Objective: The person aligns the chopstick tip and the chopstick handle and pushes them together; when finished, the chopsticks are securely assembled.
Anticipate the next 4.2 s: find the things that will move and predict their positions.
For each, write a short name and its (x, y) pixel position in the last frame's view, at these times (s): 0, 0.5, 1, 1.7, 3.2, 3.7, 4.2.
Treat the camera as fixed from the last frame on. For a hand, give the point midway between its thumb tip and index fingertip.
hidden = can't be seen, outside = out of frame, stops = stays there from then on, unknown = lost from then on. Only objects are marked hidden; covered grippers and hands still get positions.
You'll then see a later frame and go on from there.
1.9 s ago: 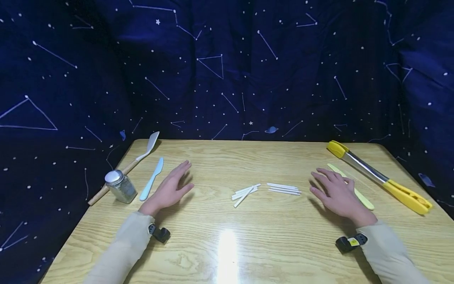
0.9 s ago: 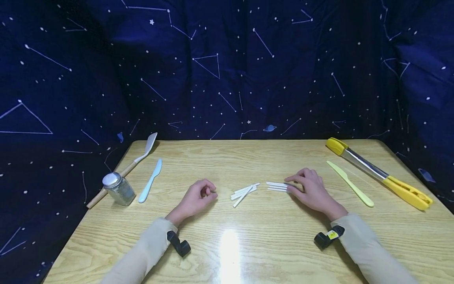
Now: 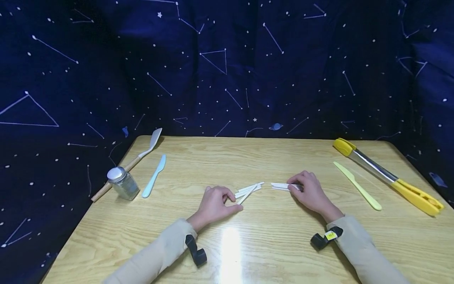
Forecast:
left hand: (243, 204) (243, 204) (242, 199) (242, 196) (244, 193) (245, 196) (246, 196)

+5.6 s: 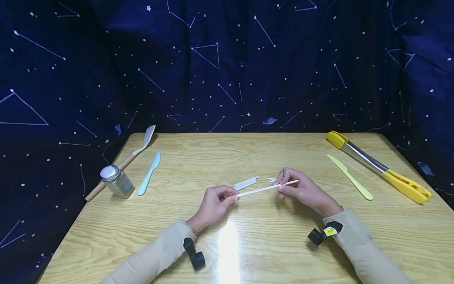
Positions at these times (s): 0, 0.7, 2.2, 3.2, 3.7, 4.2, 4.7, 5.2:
white chopstick handle: (251, 192) (258, 202) (248, 232) (214, 195) (202, 189) (196, 187) (193, 186) (188, 184)
white chopstick tip: (284, 185) (279, 179) (257, 193) (216, 165) (205, 162) (199, 165) (197, 164) (193, 162)
left hand: (243, 196) (253, 204) (258, 214) (222, 181) (210, 175) (204, 175) (202, 175) (197, 173)
right hand: (285, 187) (278, 184) (265, 192) (285, 178) (287, 177) stops

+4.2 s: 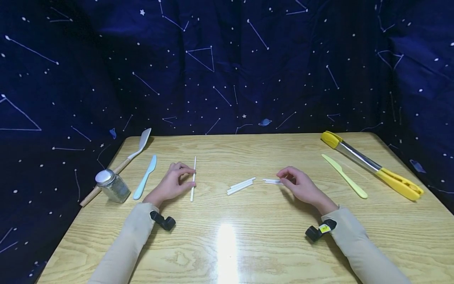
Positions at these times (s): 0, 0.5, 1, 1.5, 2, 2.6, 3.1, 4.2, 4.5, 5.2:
white chopstick handle: (193, 189) (189, 189) (184, 187) stops
white chopstick tip: (275, 180) (275, 180) (275, 180) (278, 181) (281, 180) (286, 170) (286, 163) (286, 167) (282, 163) (285, 172)
left hand: (201, 178) (198, 177) (193, 175) (192, 172) (199, 170) (211, 177) (227, 183) (239, 189) stops
right hand: (284, 178) (283, 179) (285, 180) (287, 182) (288, 181) (294, 171) (293, 168) (291, 170) (288, 170) (286, 173)

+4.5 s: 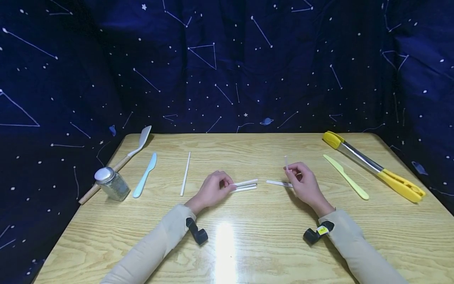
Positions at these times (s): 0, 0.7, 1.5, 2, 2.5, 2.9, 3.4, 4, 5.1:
white chopstick handle: (245, 183) (247, 180) (249, 183) (249, 183) (251, 186) (252, 188) (252, 187) (252, 188) (259, 201)
white chopstick tip: (287, 164) (288, 173) (284, 179) (285, 179) (283, 182) (285, 181) (285, 180) (286, 181) (280, 176)
left hand: (239, 186) (241, 186) (243, 187) (243, 187) (243, 188) (245, 190) (245, 192) (246, 193) (260, 211)
right hand: (290, 170) (287, 173) (281, 181) (281, 180) (281, 183) (282, 183) (282, 182) (281, 182) (277, 182)

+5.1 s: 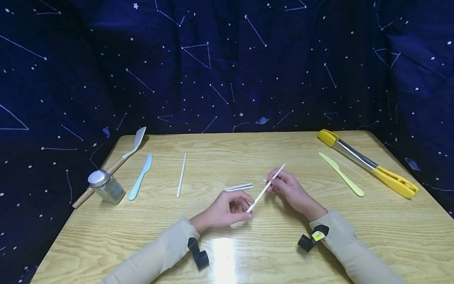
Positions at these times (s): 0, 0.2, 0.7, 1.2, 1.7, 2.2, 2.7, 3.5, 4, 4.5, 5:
white chopstick handle: (256, 200) (255, 203) (247, 222) (247, 220) (237, 209) (222, 195) (211, 189) (201, 186) (190, 185) (184, 185) (182, 185)
white chopstick tip: (276, 175) (271, 178) (262, 188) (259, 185) (245, 175) (231, 165) (215, 167) (205, 164) (193, 163) (188, 162) (186, 162)
left hand: (256, 210) (258, 211) (259, 211) (258, 209) (247, 196) (232, 185) (220, 180) (209, 178) (199, 176) (192, 176) (189, 176)
right hand: (273, 181) (269, 185) (261, 195) (261, 191) (266, 185) (272, 182) (275, 181) (281, 180) (282, 181) stops

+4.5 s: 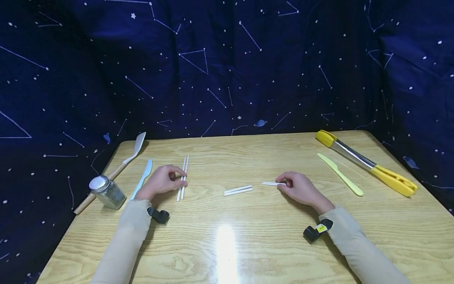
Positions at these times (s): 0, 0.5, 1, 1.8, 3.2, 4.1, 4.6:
white chopstick tip: (275, 183) (277, 183) (279, 184) (281, 178) (282, 171) (281, 172) (276, 174)
left hand: (192, 180) (189, 180) (194, 176) (215, 185) (234, 192) (230, 189) (230, 185)
right hand: (282, 184) (283, 185) (284, 185) (284, 180) (286, 173) (286, 172) (281, 175)

